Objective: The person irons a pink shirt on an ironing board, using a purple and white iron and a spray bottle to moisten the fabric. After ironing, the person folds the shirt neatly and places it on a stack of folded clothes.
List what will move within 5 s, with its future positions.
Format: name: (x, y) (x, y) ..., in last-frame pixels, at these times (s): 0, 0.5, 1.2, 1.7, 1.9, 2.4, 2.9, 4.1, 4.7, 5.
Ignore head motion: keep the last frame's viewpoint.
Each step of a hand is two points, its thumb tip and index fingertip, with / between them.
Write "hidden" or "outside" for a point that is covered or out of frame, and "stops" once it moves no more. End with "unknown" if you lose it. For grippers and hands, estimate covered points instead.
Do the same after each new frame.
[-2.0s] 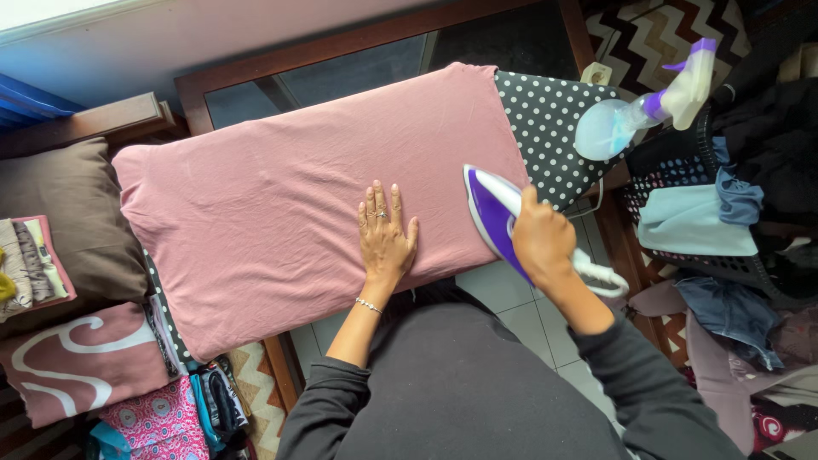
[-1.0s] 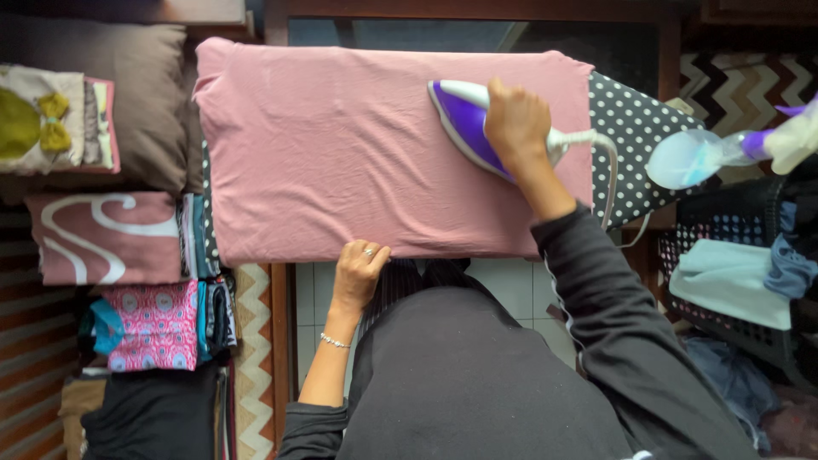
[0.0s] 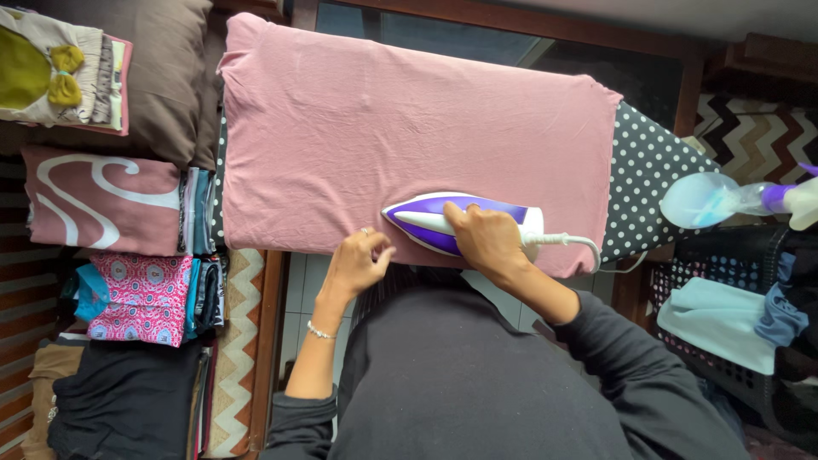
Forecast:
purple and white iron: (460, 225) (529, 226) (488, 156) (434, 153) (422, 104) (433, 201) (403, 113) (323, 203) (266, 148) (248, 127)
pink shirt: (409, 151) (409, 151) (409, 151) (409, 151) (409, 151) (437, 147) (444, 152) (426, 137) (437, 127) (430, 112)
left hand: (392, 250)/(387, 251) (451, 201)/(444, 176) (438, 211)/(422, 177) (389, 236)/(377, 207) (346, 212)/(348, 203) (256, 214)/(236, 212) (250, 216)/(236, 220) (224, 227)/(225, 234) (221, 229)/(217, 239) (220, 230)/(214, 248)
right hand: (465, 219)/(464, 220) (538, 225)/(557, 211) (485, 134)/(503, 121) (434, 136)/(448, 120) (432, 69)/(434, 60) (445, 186)/(452, 176) (417, 85)/(411, 73) (329, 177)/(327, 172) (255, 114)/(254, 106) (238, 95)/(237, 88)

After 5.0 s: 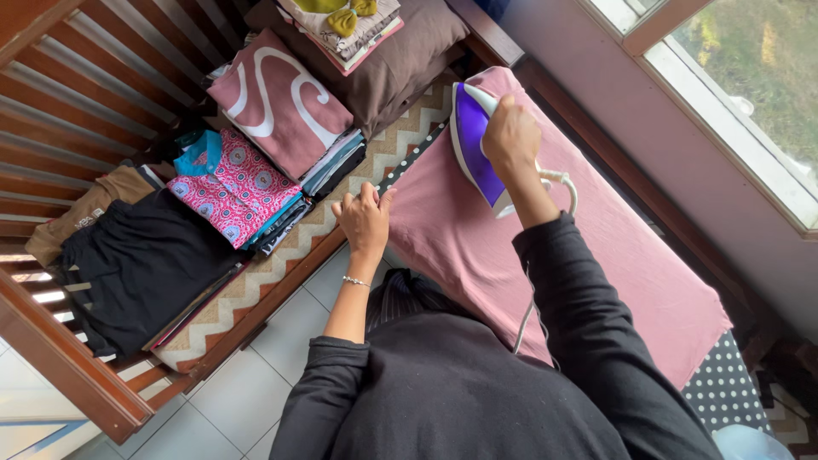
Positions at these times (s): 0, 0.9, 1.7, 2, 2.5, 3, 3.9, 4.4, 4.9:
purple and white iron: (483, 144) (474, 139) (488, 234) (467, 150) (447, 211) (448, 194) (445, 216) (448, 167) (507, 277)
pink shirt: (569, 230) (569, 237) (556, 234) (568, 236) (552, 235) (555, 231) (554, 227) (554, 233) (546, 236)
left hand: (395, 191)/(376, 199) (396, 190)/(375, 201) (391, 207)/(381, 206) (387, 207)/(377, 201) (386, 205)/(378, 202) (386, 205)/(379, 204) (379, 210)/(373, 200) (375, 212)/(371, 201) (371, 212)/(370, 200)
right hand: (502, 122)/(504, 117) (492, 114)/(495, 107) (507, 227)/(514, 217) (485, 123)/(484, 124) (464, 190)/(465, 188) (461, 172)/(461, 168) (457, 202)/(458, 194) (464, 140)/(465, 140) (521, 272)/(519, 265)

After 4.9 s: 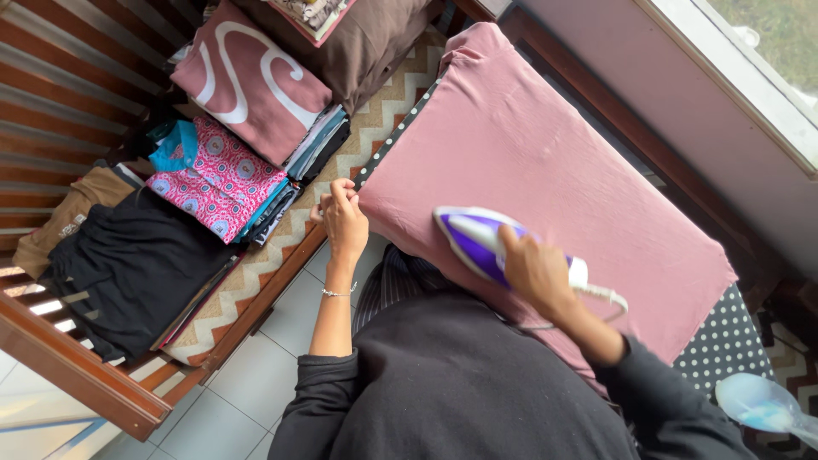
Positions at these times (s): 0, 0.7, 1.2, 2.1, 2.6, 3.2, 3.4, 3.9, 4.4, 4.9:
purple and white iron: (498, 250) (476, 215) (601, 194) (579, 299) (566, 261) (696, 363) (677, 375) (726, 324) (732, 322) (721, 433)
pink shirt: (537, 204) (549, 209) (573, 212) stops
left hand: (355, 197)/(352, 184) (376, 186)/(378, 169) (499, 208)/(497, 168) (496, 197)/(499, 164) (518, 180)/(522, 152) (600, 264)/(620, 239) (594, 272)/(618, 244) (590, 279)/(615, 251) (602, 278)/(609, 251) (635, 315)/(644, 288)
right hand: (512, 245)/(509, 238) (483, 208)/(487, 202) (631, 178)/(629, 173) (568, 295)/(564, 292) (560, 254)/(560, 251) (712, 373)/(720, 375) (679, 386)/(686, 385) (747, 328)/(752, 328) (749, 319)/(753, 320) (708, 428)/(721, 434)

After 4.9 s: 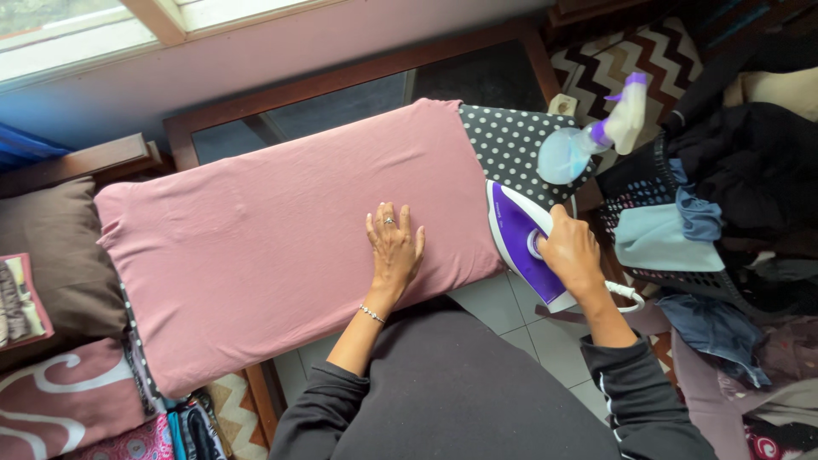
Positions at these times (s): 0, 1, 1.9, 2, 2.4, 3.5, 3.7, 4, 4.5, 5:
purple and white iron: (528, 243) (537, 145) (537, 133) stops
pink shirt: (300, 243) (300, 243) (325, 212) (322, 215) (314, 215) (302, 219) (296, 219) (273, 218) (256, 216) (256, 216)
left hand: (421, 228)/(403, 207) (438, 242)/(427, 211) (289, 276)/(247, 259) (288, 274)/(247, 256) (266, 236)/(227, 215) (230, 159)/(195, 142) (244, 165)/(202, 140) (331, 265)/(321, 221) (335, 221)/(329, 200) (352, 233)/(337, 197)
right hand: (540, 232)/(553, 222) (528, 171)/(548, 165) (411, 237)/(416, 199) (408, 236)/(414, 199) (390, 202)/(396, 166) (360, 131)/(365, 105) (364, 139)/(365, 110) (378, 238)/(365, 207) (384, 189)/(373, 167) (426, 204)/(445, 172)

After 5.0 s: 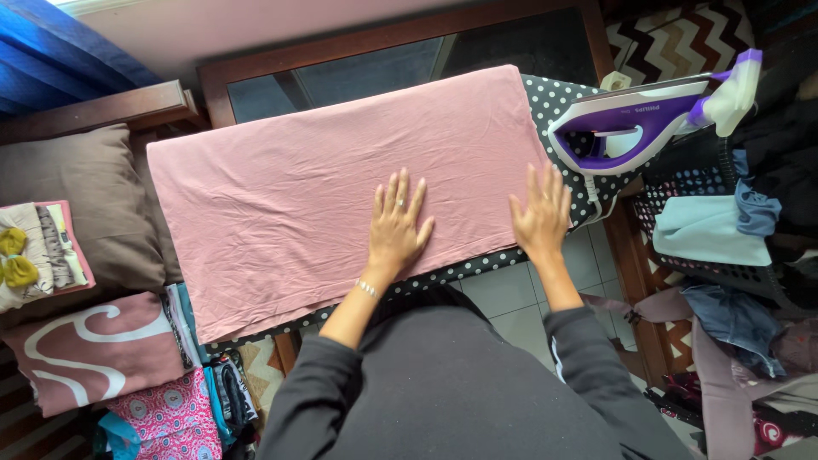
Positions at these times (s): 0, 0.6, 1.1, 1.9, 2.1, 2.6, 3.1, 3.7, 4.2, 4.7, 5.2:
pink shirt: (351, 202) (351, 202) (370, 198) (412, 182) stops
clear spray bottle with purple and white trigger: (706, 112) (706, 112) (706, 112) (706, 112) (706, 112) (706, 112) (778, 96) outside (627, 242) (453, 298) (564, 278)
left hand: (433, 219)/(420, 180) (290, 229)/(244, 217) (231, 312)/(223, 321) (240, 296)/(222, 289) (324, 234)/(301, 210) (490, 217)/(494, 183) (575, 192)/(555, 152) (583, 178)/(567, 145) (469, 230)/(476, 218) (318, 338)/(329, 318) (434, 262)/(431, 248)
right hand: (510, 195)/(534, 163) (324, 186)/(303, 151) (313, 335)/(272, 321) (388, 279)/(367, 276) (428, 236)/(418, 219) (583, 229)/(603, 214) (692, 128)/(759, 109) (772, 153)/(802, 122) (567, 219)/(570, 216) (414, 274)/(420, 271) (547, 243)/(527, 213)

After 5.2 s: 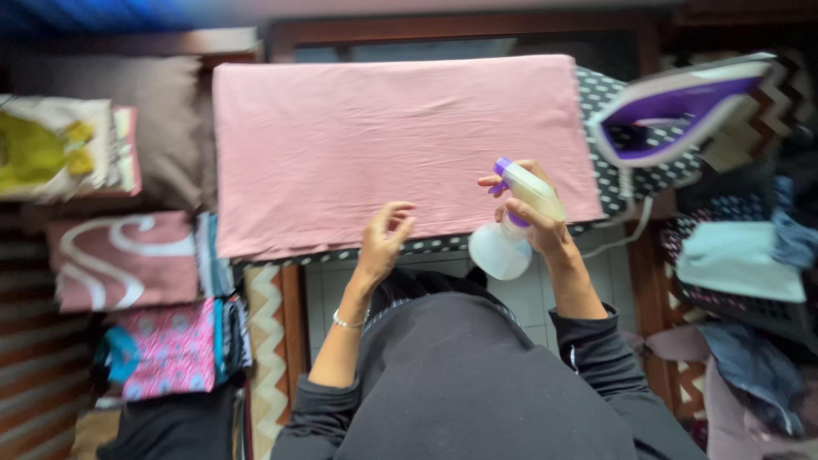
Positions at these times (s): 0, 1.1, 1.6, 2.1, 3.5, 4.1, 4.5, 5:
purple and white iron: (671, 115) (671, 115) (671, 115) (671, 115) (671, 115) (636, 55) (506, 103) (530, 174)
clear spray bottle with purple and white trigger: (514, 220) (613, 193) (569, 193) (587, 203) (747, 135) stops
left hand: (410, 221)/(411, 210) (543, 200)/(553, 189) (543, 248)/(520, 165) (553, 264)/(544, 179) (550, 182)/(552, 174) (471, 200)/(446, 158) (464, 206)/(448, 161) (454, 201)/(447, 164)
right hand: (512, 202)/(500, 176) (692, 166)/(654, 151) (644, 158)/(620, 148) (660, 168)/(631, 164) (760, 176)/outside (655, 69)/(667, 65) (516, 74)/(520, 64) (537, 162)/(548, 150)

